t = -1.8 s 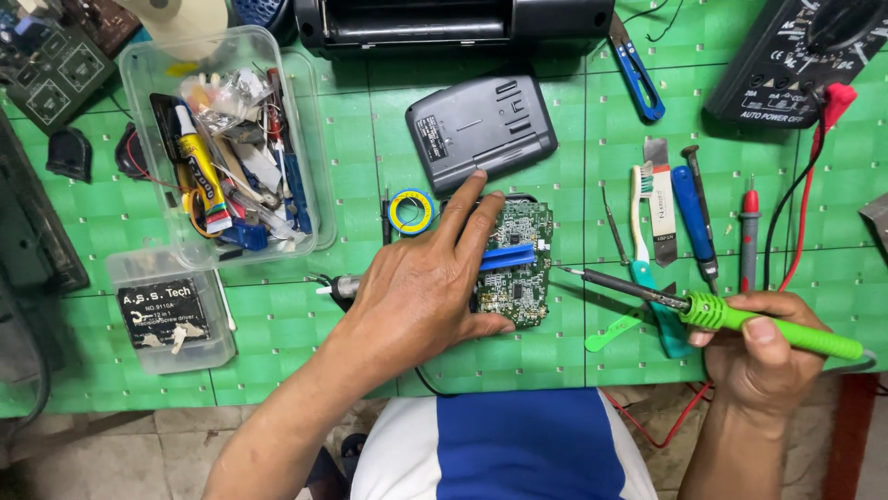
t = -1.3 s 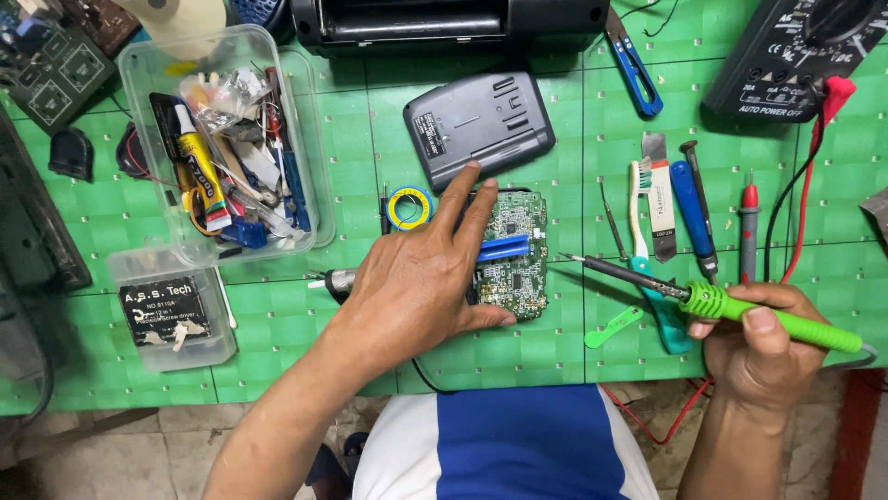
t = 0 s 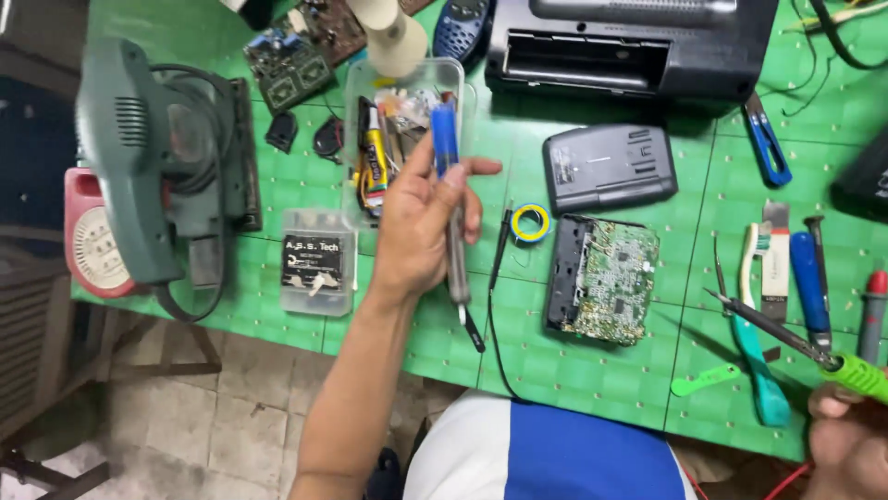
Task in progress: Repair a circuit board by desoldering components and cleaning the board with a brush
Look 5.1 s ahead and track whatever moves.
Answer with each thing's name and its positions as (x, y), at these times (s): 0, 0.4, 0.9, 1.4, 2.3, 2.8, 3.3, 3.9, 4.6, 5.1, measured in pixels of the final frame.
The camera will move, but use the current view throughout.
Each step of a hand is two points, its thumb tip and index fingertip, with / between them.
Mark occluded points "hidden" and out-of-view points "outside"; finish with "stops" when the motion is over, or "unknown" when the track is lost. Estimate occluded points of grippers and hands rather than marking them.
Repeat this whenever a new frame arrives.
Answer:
green-handled soldering iron: (846, 371) (853, 381) (855, 384) (862, 386) outside outside outside (875, 382) (843, 369) (868, 394)
blue and silver desoldering pump: (451, 208) (421, 225) (393, 253) (489, 207) (482, 200) stops
short piece of solder wire: hidden hidden hidden hidden hidden hidden hidden hidden (604, 230) (597, 257)
left hand: (462, 166)/(456, 121) (409, 184)/(450, 183) (356, 234)/(424, 237) (509, 200)/(516, 147) (454, 310)/(463, 305) (471, 290)/(469, 274) (518, 265)/(531, 254) (511, 249)/(511, 242) (594, 229)/(600, 229) (592, 256)/(593, 252)
right hand: outside/(886, 383) outside/(885, 386) outside outside outside outside/(869, 421) outside outside outside/(877, 377) outside

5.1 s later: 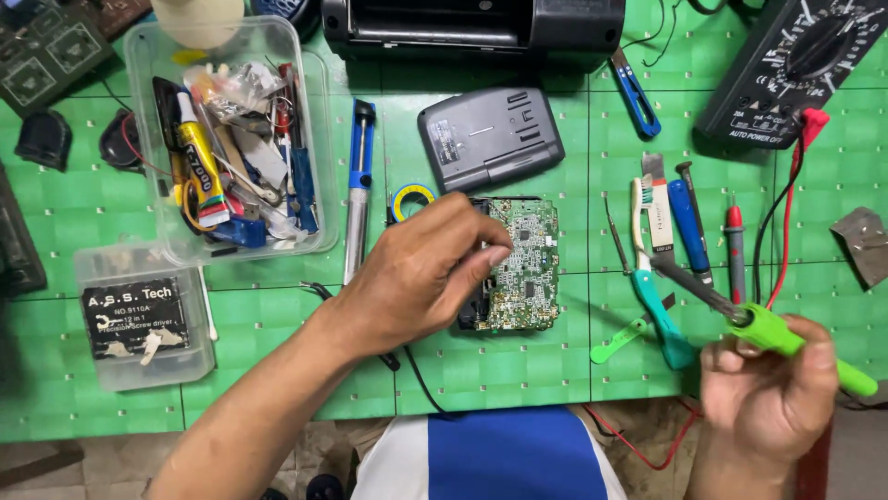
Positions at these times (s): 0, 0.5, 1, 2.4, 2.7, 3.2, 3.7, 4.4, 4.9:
green-handled soldering iron: (758, 325) (724, 310) (734, 284) (698, 312) stops
short piece of solder wire: (508, 250) (521, 251) (534, 252) (549, 253) (550, 251) stops
teal and white toothbrush: (642, 275) (642, 275) (663, 237) stops
left hand: (502, 250)/(502, 245) (501, 252)/(494, 238) (520, 261)/(525, 252) (540, 239)/(532, 243) (545, 241)/(535, 245) stops
right hand: (815, 348)/(785, 330) (776, 333)/(733, 314) (794, 308)/(758, 294) (756, 314)/(723, 316) (756, 314)/(723, 316) (753, 314)/(719, 316) stops

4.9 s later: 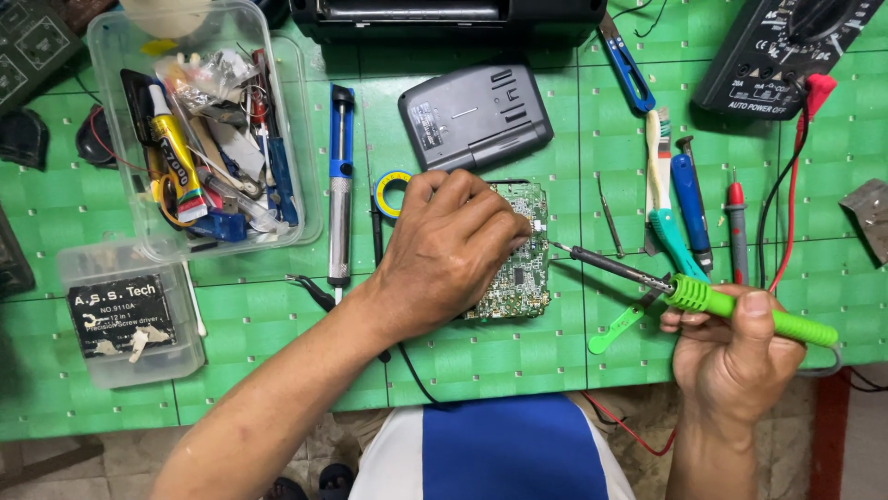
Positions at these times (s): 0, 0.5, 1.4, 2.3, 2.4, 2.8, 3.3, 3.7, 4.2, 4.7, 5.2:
short piece of solder wire: (540, 236) (540, 237) (541, 236) hidden hidden hidden hidden (562, 247) stops
left hand: (531, 224)/(518, 230) (533, 223)/(521, 230) (531, 222)/(523, 228) (537, 245)/(522, 246) (541, 247)/(524, 246) (539, 246)/(529, 243) (552, 238)/(536, 241) stops

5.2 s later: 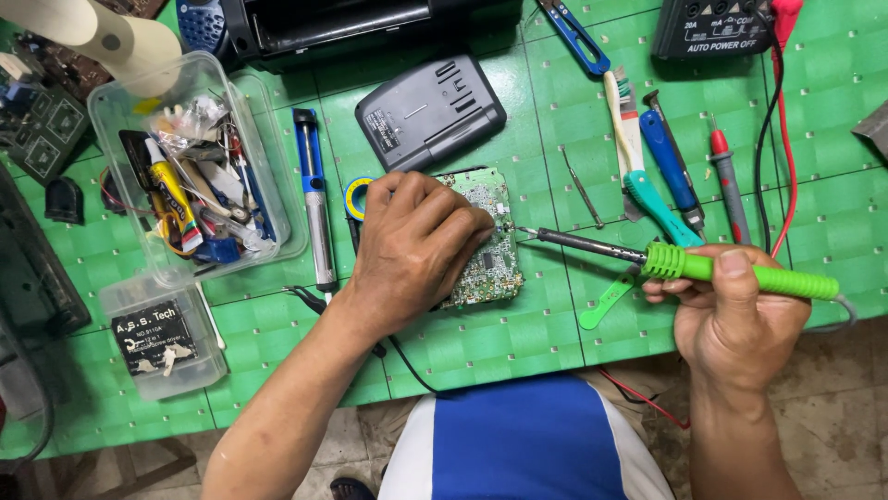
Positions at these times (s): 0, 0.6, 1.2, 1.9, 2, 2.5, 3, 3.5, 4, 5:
green-handled soldering iron: (667, 261) (672, 262) (731, 253) (722, 249) (721, 248) (725, 245) (719, 247) (723, 249) (731, 247) outside
short piece of solder wire: (502, 228) hidden hidden (252, 140) (248, 140) (264, 140) (273, 139) (278, 140) (284, 140) hidden
left hand: (491, 216)/(480, 225) (475, 208)/(464, 213) (286, 156)/(297, 157) (260, 162)/(280, 163) (257, 162)/(276, 166) (272, 162)/(287, 166) (277, 162)/(293, 166) (279, 161)/(295, 166) (286, 161)/(299, 166) (302, 160)/(306, 166)
right hand: (723, 252)/(697, 257) (734, 256)/(708, 259) (824, 264)/(783, 260) (842, 264)/(782, 293) (842, 264)/(785, 289) (846, 265)/(786, 291) (843, 265)/(777, 286) (842, 265)/(776, 286) (845, 265)/(780, 286) outside

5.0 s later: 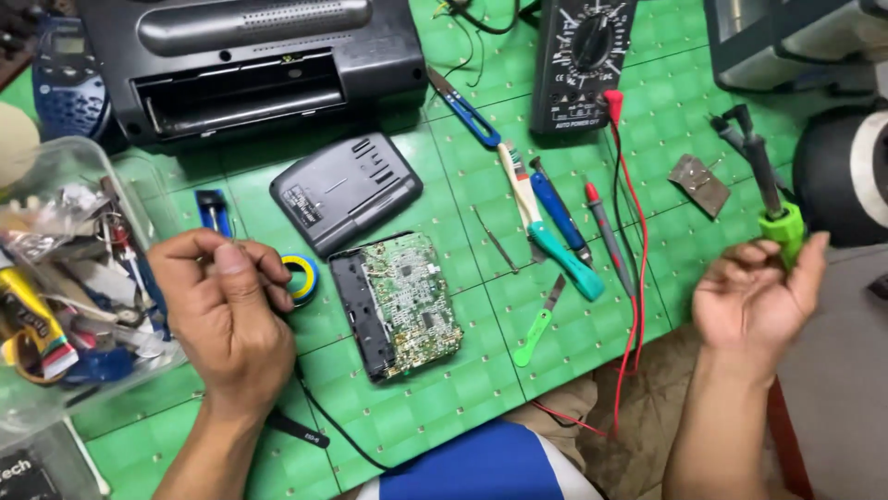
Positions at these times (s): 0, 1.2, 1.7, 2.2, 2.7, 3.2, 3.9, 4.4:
green-handled soldering iron: (781, 222) (744, 213) (738, 213) (738, 213) (738, 213) hidden hidden hidden
red and grey multimeter probe: (608, 236) (608, 236) (608, 236) (608, 236) (634, 220) (651, 272) (550, 314) (542, 302)
left hand: (225, 247)/(227, 251) (230, 242)/(227, 250) (262, 243)/(263, 247) (262, 244)/(246, 233) (269, 252)/(287, 248) (260, 261)/(280, 226) (160, 342)/(99, 335) (215, 446)/(195, 438)
right hand: (823, 239)/(781, 251) (772, 233)/(731, 228) (753, 254)/(744, 242) (654, 249)/(664, 234) (631, 237)/(641, 223) (626, 285)/(613, 280) (554, 316)/(525, 306) (549, 315)/(550, 307)

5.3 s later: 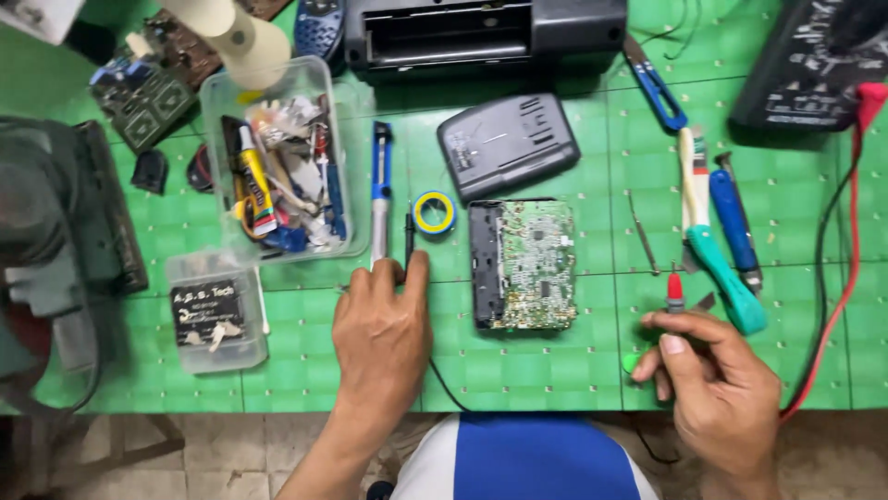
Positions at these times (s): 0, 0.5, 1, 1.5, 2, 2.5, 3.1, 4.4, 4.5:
red and grey multimeter probe: (674, 312) (676, 349) (739, 382) (722, 316) (706, 312) (705, 314) (697, 310) stops
black multimeter probe: (409, 243) (391, 271) (441, 304) (514, 249) (528, 216) stops
left hand: (406, 288)/(417, 258) (392, 310)/(412, 277) (453, 377)/(441, 325) (515, 238)/(536, 233) (537, 202)/(547, 204) (534, 212)/(542, 214) (545, 215)/(547, 218) (547, 220)/(550, 221) (537, 217)/(549, 216)
right hand: (670, 337)/(660, 322) (691, 349)/(665, 319) (682, 358)/(696, 338) (677, 297)/(668, 278) (653, 284)/(643, 282) (651, 285)/(644, 284) (642, 280)/(635, 279) stops

